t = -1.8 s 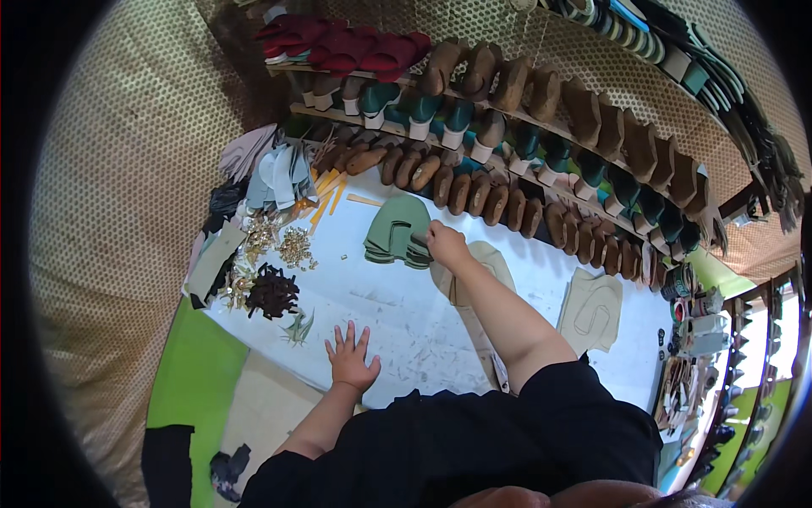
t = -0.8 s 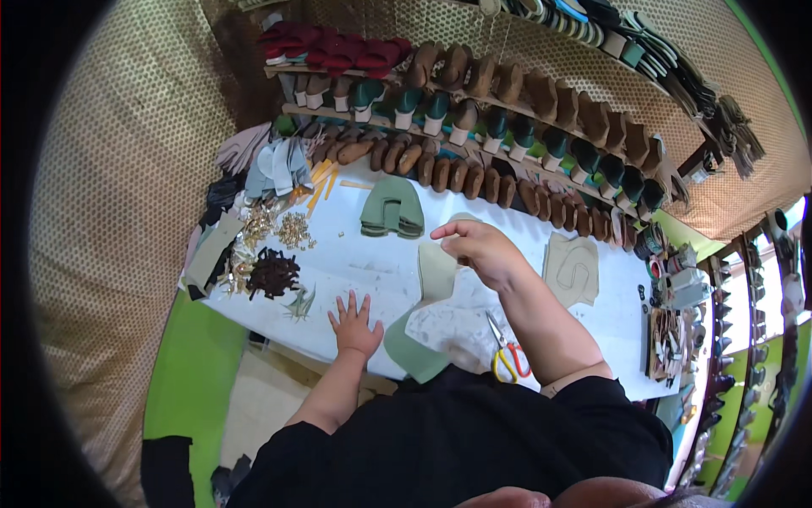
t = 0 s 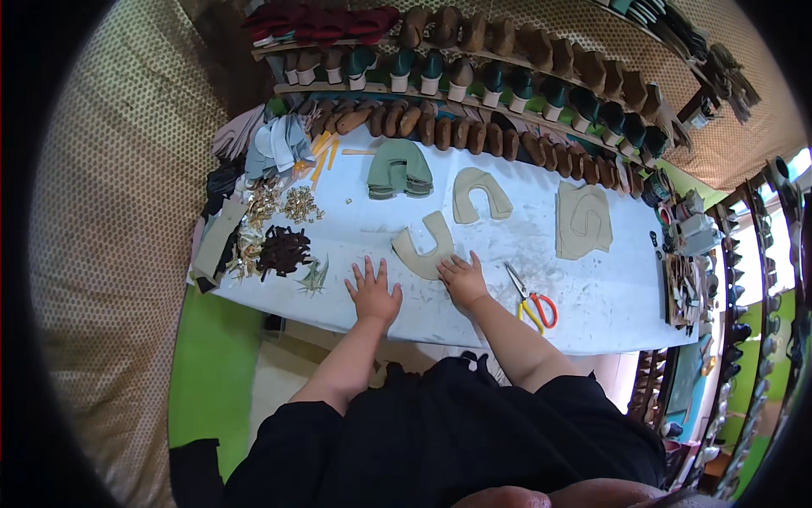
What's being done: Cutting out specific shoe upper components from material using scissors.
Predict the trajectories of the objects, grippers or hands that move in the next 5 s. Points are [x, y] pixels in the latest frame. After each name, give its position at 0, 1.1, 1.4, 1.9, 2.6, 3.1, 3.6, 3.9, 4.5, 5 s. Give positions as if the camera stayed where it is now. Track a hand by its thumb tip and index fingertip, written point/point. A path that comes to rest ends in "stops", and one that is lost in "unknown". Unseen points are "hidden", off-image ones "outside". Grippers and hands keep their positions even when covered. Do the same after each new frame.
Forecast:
U-shaped beige and green shoe upper piece: [425, 264] [398, 296] [406, 305] [404, 306] [415, 305] [415, 305] [415, 305] [420, 285] [439, 288] [401, 276]
left hand: [398, 287]/[382, 261] [382, 306]/[380, 281] [394, 315]/[391, 285] [394, 314]/[391, 285] [393, 310]/[384, 277] [402, 312]/[383, 287] [395, 304]/[381, 294] [396, 279]/[386, 251] [412, 279]/[418, 229] [421, 319]/[416, 294]
right hand: [441, 280]/[440, 265] [404, 317]/[403, 297] [403, 295]/[402, 265] [412, 310]/[408, 280] [529, 320]/[539, 294] stops

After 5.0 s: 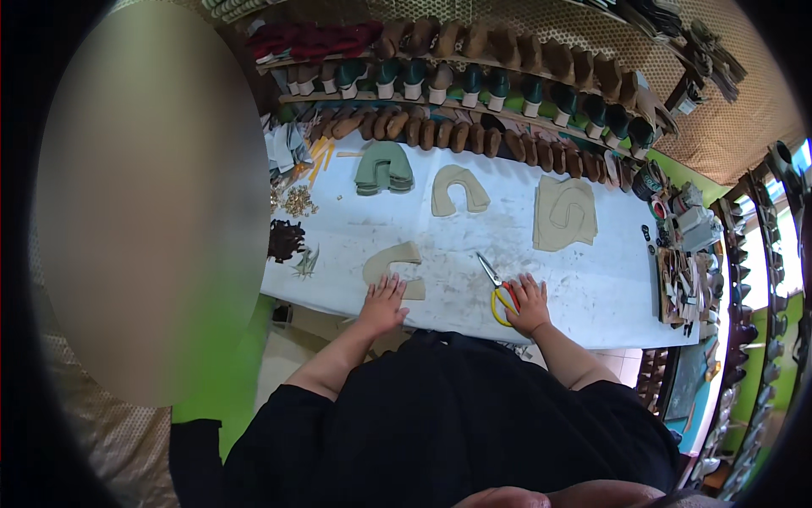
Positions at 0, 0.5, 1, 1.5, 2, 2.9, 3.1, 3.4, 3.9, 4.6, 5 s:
U-shaped beige and green shoe upper piece: [383, 264] [382, 270] [385, 275] [387, 281] [382, 264] stops
scissors with yellow and red handles: [499, 287] [499, 287] [499, 293] [464, 312] [449, 308] [424, 321] [421, 321] [420, 322] [410, 323] stops
left hand: [402, 306]/[398, 282] [423, 297]/[423, 283] [415, 315]/[417, 311] [394, 312]/[370, 288] [367, 279]/[354, 269] [392, 308]/[388, 301] stops
right hand: [507, 311]/[514, 282] [509, 311]/[516, 288] [509, 316]/[518, 298] [464, 322]/[477, 331] [450, 319]/[467, 326] [430, 323]/[437, 337] [428, 324]/[433, 339] [426, 327]/[432, 339] [418, 324]/[425, 342] [417, 329]/[427, 346] [415, 331]/[429, 346]

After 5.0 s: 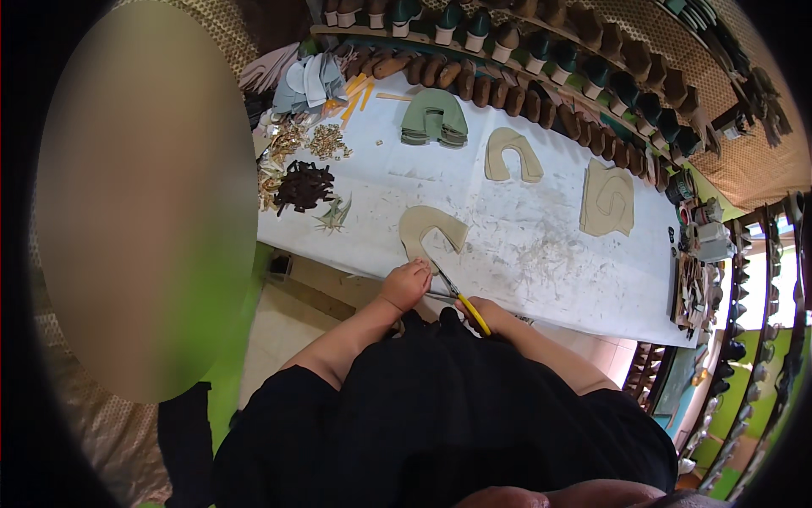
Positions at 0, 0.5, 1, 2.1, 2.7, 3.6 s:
left hand: [430, 276]/[428, 270] [426, 279]/[428, 270] [427, 286]/[431, 274] [425, 292]/[422, 260] stops

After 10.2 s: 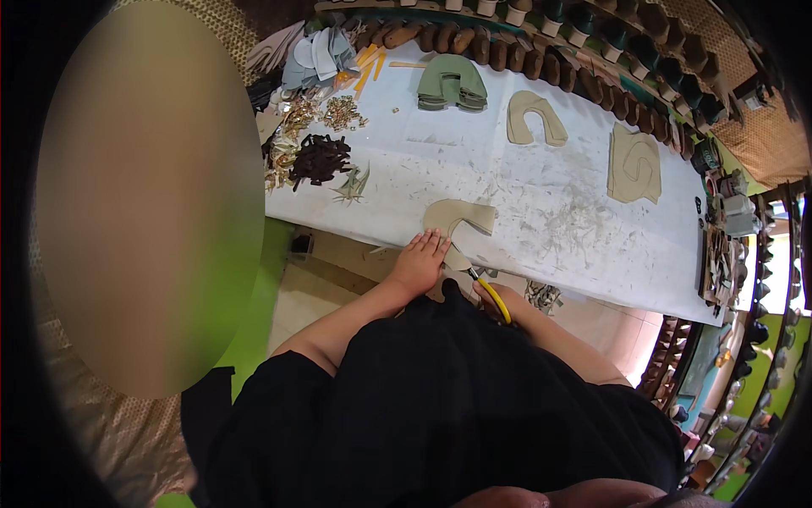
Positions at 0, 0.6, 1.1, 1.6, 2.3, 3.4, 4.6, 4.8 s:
left hand: [439, 263]/[444, 238] [436, 267]/[443, 249] [433, 265]/[442, 250] [433, 265]/[442, 251] [433, 267]/[443, 252] [440, 270]/[447, 255] stops

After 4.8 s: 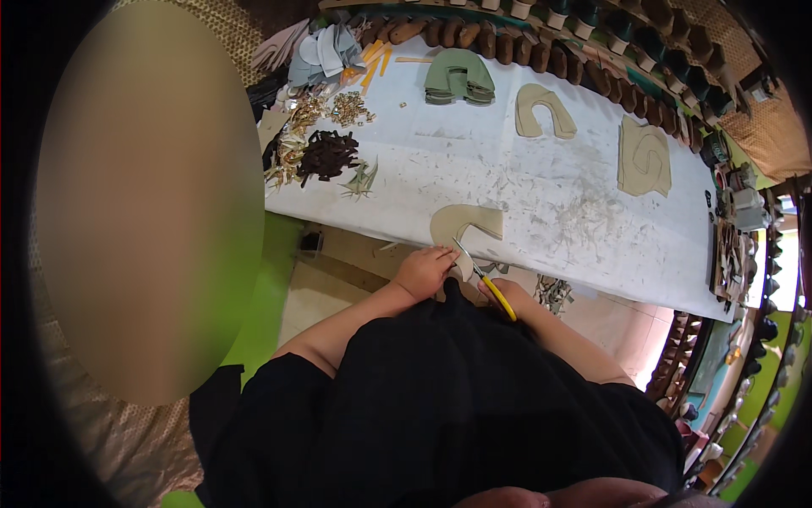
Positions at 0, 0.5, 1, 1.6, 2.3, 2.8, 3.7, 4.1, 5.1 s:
U-shaped beige and green shoe upper piece: [449, 221] [460, 229] [468, 223] [542, 184] [481, 224] [482, 222] [480, 220] [479, 221] [484, 217]
scissors with yellow and red handles: [482, 276] [494, 272] [528, 258] [588, 220] [513, 268] [503, 273] [500, 276] stops
left hand: [449, 266]/[457, 252] [453, 261]/[459, 244] [448, 195]/[439, 199] [515, 164]/[512, 147] [461, 236]/[465, 212] [471, 256]/[473, 218] [461, 268]/[480, 245] [462, 268]/[480, 245] [462, 268]/[478, 234]
right hand: [476, 284]/[489, 295] [494, 276]/[502, 299] [535, 258]/[538, 284] [595, 226]/[599, 248] [513, 268]/[527, 289] [502, 277]/[506, 299] [494, 279]/[501, 290] [488, 283]/[499, 293] [485, 274]/[495, 289]

